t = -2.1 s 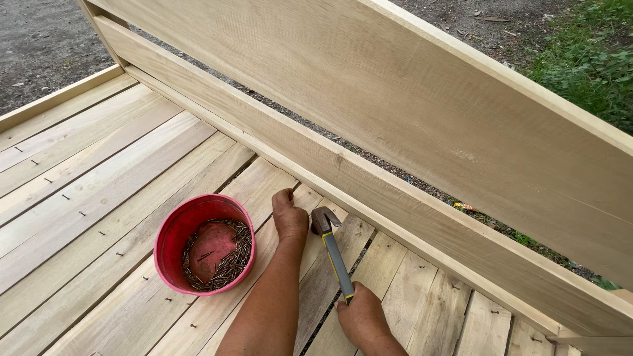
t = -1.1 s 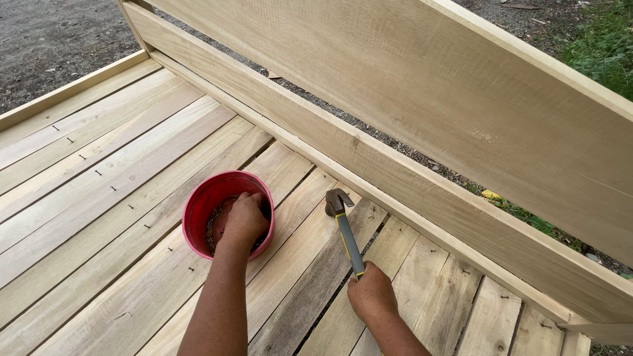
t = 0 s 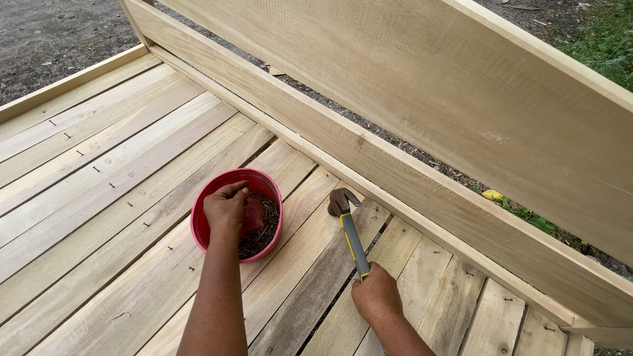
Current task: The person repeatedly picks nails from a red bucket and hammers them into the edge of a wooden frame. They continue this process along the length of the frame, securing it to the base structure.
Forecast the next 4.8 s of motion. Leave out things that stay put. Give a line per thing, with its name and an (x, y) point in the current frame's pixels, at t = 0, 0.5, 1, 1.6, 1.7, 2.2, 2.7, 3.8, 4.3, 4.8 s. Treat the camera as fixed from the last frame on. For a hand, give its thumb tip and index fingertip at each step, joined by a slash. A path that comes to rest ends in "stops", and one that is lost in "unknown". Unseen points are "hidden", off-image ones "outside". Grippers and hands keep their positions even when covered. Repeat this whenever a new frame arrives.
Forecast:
claw hammer with grey and yellow handle: (353, 240) (353, 240) (351, 238) (349, 229) (350, 230) (345, 216) (327, 179) stops
small metal nail: (245, 187) (257, 180) (289, 166) (300, 158) (302, 156) (305, 160) (303, 162) hidden hidden hidden
left hand: (246, 190)/(243, 181) (258, 185)/(256, 176) (289, 165)/(289, 160) (300, 155)/(299, 153) (302, 154)/(300, 153) (305, 158)/(303, 160) (306, 162)/(304, 163) (288, 167)/(290, 162) stops
right hand: (356, 284)/(366, 274) (355, 282)/(364, 275) (353, 279)/(361, 274) (351, 268)/(360, 263) (351, 268)/(361, 262) (345, 251)/(356, 248) (331, 212)/(345, 204) (330, 214)/(341, 203) (330, 216)/(342, 204) (332, 215)/(343, 209)

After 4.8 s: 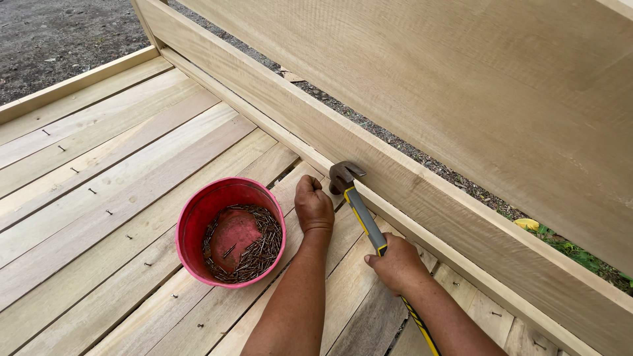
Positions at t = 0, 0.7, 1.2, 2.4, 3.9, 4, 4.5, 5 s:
claw hammer with grey and yellow handle: (364, 216) (377, 251) (371, 272) stops
small metal nail: hidden hidden hidden hidden (248, 201) (246, 198) (324, 193) (301, 182)
left hand: (314, 193)/(315, 189) (313, 190)/(317, 185) (309, 196)/(309, 183) (262, 205)/(261, 198) (249, 197)/(241, 201) (244, 196)/(239, 200) (319, 198)/(318, 196) (299, 178)/(296, 177)
right hand: (366, 258)/(377, 249) (375, 300)/(389, 290) (377, 325)/(387, 313) (379, 324)/(386, 316) (380, 324)/(388, 315) (380, 324)/(387, 314) (380, 324)/(386, 316) (372, 318)/(384, 309)

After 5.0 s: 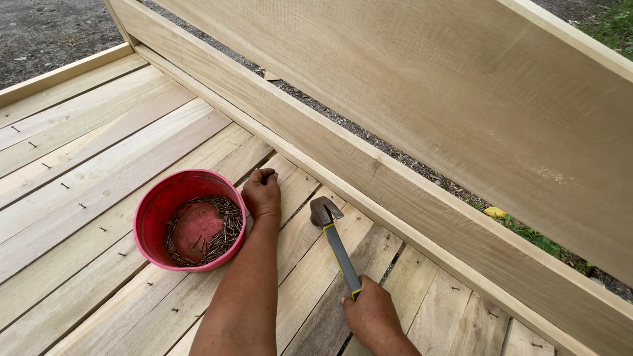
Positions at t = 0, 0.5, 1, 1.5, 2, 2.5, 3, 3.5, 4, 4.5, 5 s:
claw hammer with grey and yellow handle: (340, 255) (334, 231) (329, 197) (312, 184) (308, 190) (310, 186) (309, 185) (311, 182) (326, 202) (330, 228) (371, 265)
small metal nail: (276, 174) (282, 162) (284, 164) (281, 163) hidden hidden hidden hidden hidden hidden hidden
left hand: (274, 170)/(271, 169) (280, 161)/(279, 160) (284, 165)/(283, 166) (280, 167)/(281, 165) (266, 174)/(264, 163) (265, 175)/(264, 164) (266, 172)/(265, 163) (267, 173)/(266, 164) (266, 171)/(266, 163) (281, 199)/(273, 171) (289, 237)/(288, 212)
right hand: (343, 298)/(355, 290) (336, 271)/(349, 268) (329, 235)/(344, 230) (318, 219)/(332, 209) (315, 222)/(327, 209) (319, 219)/(328, 207) (319, 220)/(326, 209) (321, 218)/(330, 207) (323, 239)/(337, 233) (328, 269)/(343, 264) (361, 309)/(377, 316)

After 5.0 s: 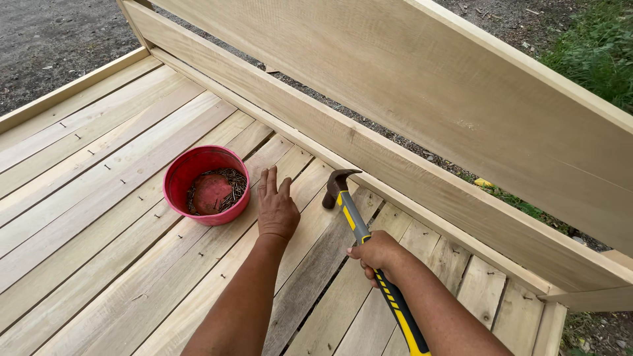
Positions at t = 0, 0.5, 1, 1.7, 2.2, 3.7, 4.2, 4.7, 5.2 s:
claw hammer with grey and yellow handle: (355, 218) (387, 219) (474, 157) outside outside outside outside outside outside
left hand: (289, 200)/(288, 181) (322, 192)/(314, 168) (388, 137)/(365, 89) (496, 75)/(466, 15) (624, 90)/(560, 12) outside outside outside outside
right hand: (347, 251)/(361, 257) (381, 244)/(399, 259) (461, 187)/(481, 214) outside outside outside outside outside outside

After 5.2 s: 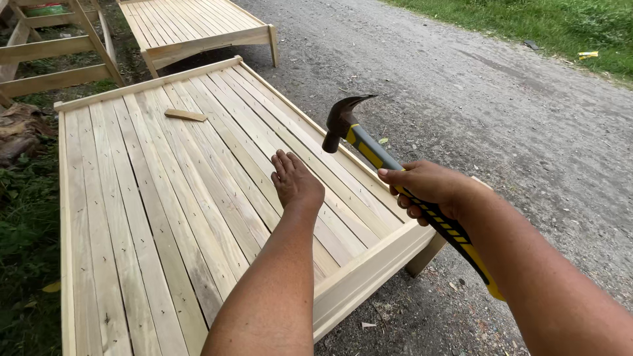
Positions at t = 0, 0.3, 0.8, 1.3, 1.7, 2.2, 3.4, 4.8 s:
claw hammer with grey and yellow handle: (376, 151) (375, 133) (330, 125) (325, 141) (318, 168) (325, 154) (374, 117) (283, 235)
left hand: (305, 177)/(285, 149) (315, 172)/(289, 151) (281, 170)/(256, 155) (278, 200)/(251, 192) (288, 229)/(260, 226) (304, 210)/(276, 210) (365, 184)/(350, 192) (276, 268)/(267, 283)
right hand: (379, 173)/(394, 194) (381, 149)/(398, 163) (336, 136)/(352, 145) (334, 149)/(348, 153) (327, 174)/(341, 175) (334, 160)/(347, 161) (383, 118)/(386, 117) (296, 231)/(299, 229)

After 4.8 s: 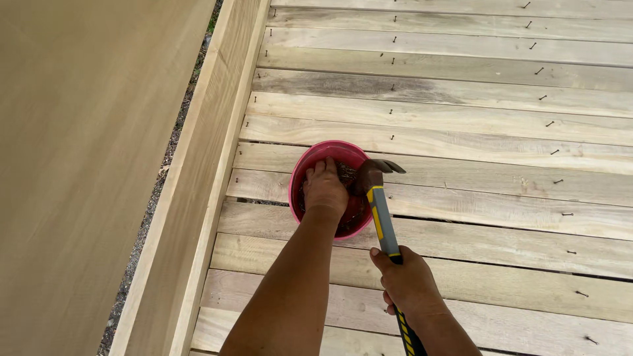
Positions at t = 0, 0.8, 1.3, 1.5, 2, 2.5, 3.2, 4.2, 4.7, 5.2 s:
claw hammer with grey and yellow handle: (384, 222) (356, 192) (361, 208) (360, 208) (348, 209) (287, 239) (275, 248) (272, 237) (272, 236) (270, 242)
small metal nail: hidden hidden (318, 180) (318, 181) (307, 177) (226, 231) (227, 209) (232, 210) stops
left hand: (343, 183)/(332, 158) (324, 188)/(326, 189) (315, 181)/(320, 175) (314, 184)/(322, 174) (301, 188)/(309, 171) (229, 232)/(227, 226) (227, 216)/(228, 214) (233, 214)/(235, 215) (239, 238)/(234, 228) (239, 240)/(234, 227)
right hand: (371, 250)/(378, 265) (344, 216)/(355, 231) (345, 233)/(352, 247) (344, 235)/(349, 248) (332, 238)/(340, 251) (281, 269)/(296, 277) (273, 275)/(289, 283) (269, 271)/(282, 266) (265, 274)/(279, 270) (260, 281)/(274, 274)

